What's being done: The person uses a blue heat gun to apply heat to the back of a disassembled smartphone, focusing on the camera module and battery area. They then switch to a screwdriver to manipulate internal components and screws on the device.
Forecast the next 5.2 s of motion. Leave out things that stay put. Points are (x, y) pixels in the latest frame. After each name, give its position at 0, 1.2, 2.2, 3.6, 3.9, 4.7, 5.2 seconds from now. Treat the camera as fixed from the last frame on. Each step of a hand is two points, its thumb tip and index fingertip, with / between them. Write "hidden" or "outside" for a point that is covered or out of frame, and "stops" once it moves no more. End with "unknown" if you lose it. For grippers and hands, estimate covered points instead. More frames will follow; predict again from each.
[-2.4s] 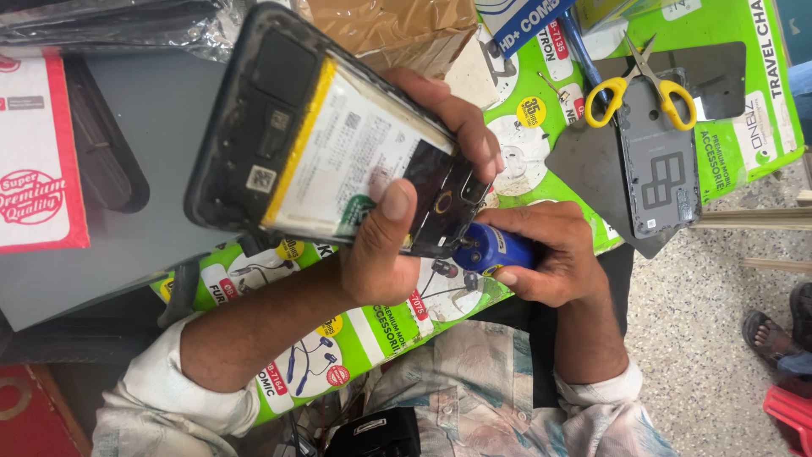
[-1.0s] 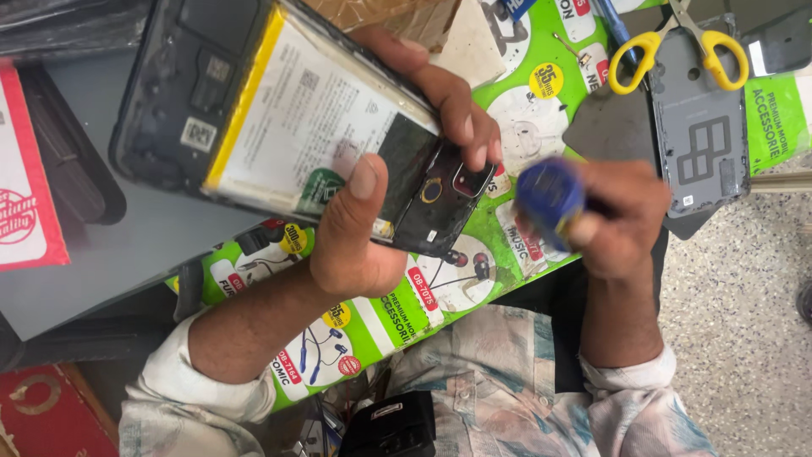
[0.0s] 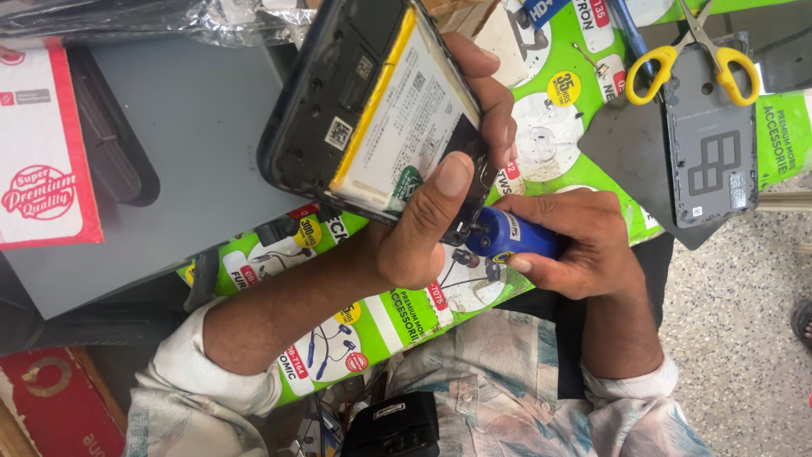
black smartphone with exposed battery: (393, 121) (379, 106) (353, 109) (338, 113) (337, 117) (341, 122) (370, 135)
blue cylindrical heat tool: (518, 237) (551, 180) (501, 250) (517, 280) (534, 271) (514, 260) (588, 168)
left hand: (466, 164)/(476, 78) (416, 138)/(462, 71) (402, 173)/(446, 57) (394, 182)/(446, 67) (390, 182)/(444, 83) (400, 196)/(438, 77) (463, 207)/(467, 105)
right hand: (511, 261)/(504, 204) (525, 182)/(563, 141) (492, 271)/(493, 218) (503, 297)/(525, 233) (521, 291)/(544, 227) (494, 270)/(528, 213) (558, 173)/(607, 129)

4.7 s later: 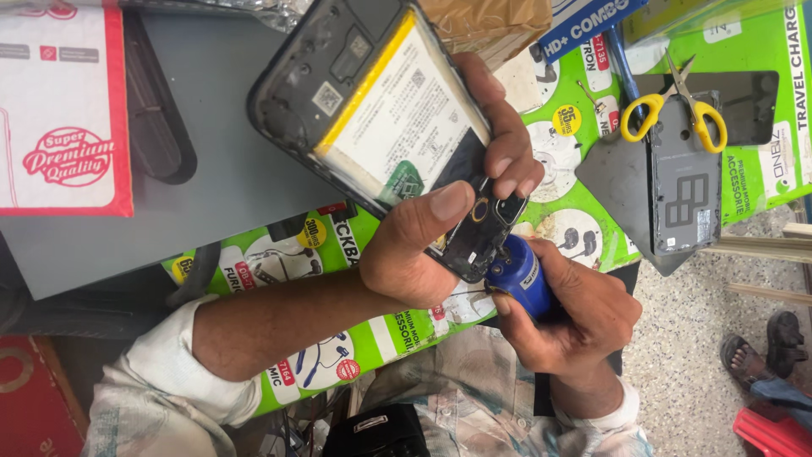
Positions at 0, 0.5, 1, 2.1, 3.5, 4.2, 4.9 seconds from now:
black smartphone with exposed battery: (396, 131) (430, 146) (488, 287) (541, 247) (498, 246) (446, 243) (452, 242)
blue cylindrical heat tool: (523, 278) (590, 197) (603, 172) stops
thin blue screwdriver: (622, 66) (622, 66) (622, 66) (609, 53) (615, 242) (559, 218) (558, 215)
left hand: (455, 207)/(487, 99) (516, 221)/(514, 128) (632, 383)/(591, 236) (531, 108)/(632, 156) (540, 156)/(579, 182) (506, 144)/(531, 153) (504, 136)/(531, 173)
right hand: (500, 287)/(536, 235) (560, 200)/(609, 164) (581, 273)/(566, 199) (617, 67)/(641, 54) (614, 235)/(627, 220) (567, 225)/(568, 201) (559, 223)/(567, 199)

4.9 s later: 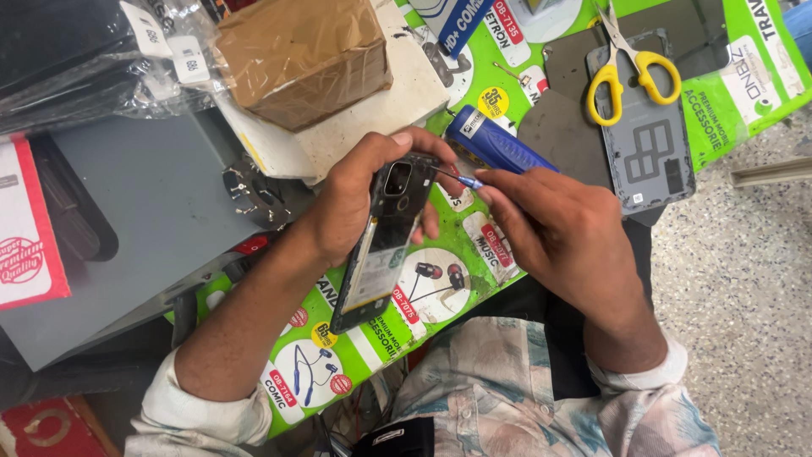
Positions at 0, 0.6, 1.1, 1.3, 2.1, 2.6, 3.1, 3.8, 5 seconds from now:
thin blue screwdriver: (495, 193) (524, 190) (513, 194) (499, 191) (508, 179) (486, 176) (482, 176) (478, 176) (473, 164)
left hand: (399, 134)/(452, 159) (385, 133)/(465, 172) (392, 135)/(465, 178) (409, 141)/(464, 173) (426, 139)/(459, 172) (423, 144)/(448, 178) (424, 143)/(453, 183) (419, 149)/(448, 176) (416, 146)/(448, 176)
right hand: (487, 202)/(485, 177) (505, 209)/(510, 177) (503, 212)/(507, 179) (487, 212)/(492, 181) (481, 199)/(472, 181) (471, 188)/(462, 173) (504, 185)/(466, 166) (469, 195)/(458, 178) (463, 184)/(472, 156)

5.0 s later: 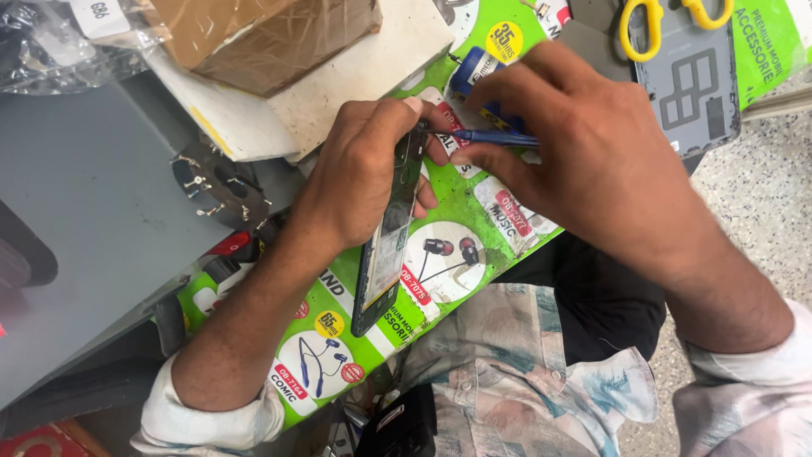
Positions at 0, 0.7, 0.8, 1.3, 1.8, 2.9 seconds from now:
black smartphone with exposed battery: (390, 231) (376, 249) (379, 244) (383, 241) (383, 240) (383, 221)
thin blue screwdriver: (501, 137) (491, 140) (496, 142) (494, 141) (497, 140) (639, 59)
left hand: (409, 100)/(449, 135) (422, 124)/(444, 130) (415, 110)/(439, 133) (421, 127)/(439, 127) (425, 125)/(442, 124) (397, 89)/(477, 110)
right hand: (470, 149)/(482, 110) (496, 138)/(493, 120) (490, 133)/(490, 116) (477, 147)/(481, 115) (488, 148)/(484, 122) (597, 57)/(611, 36)

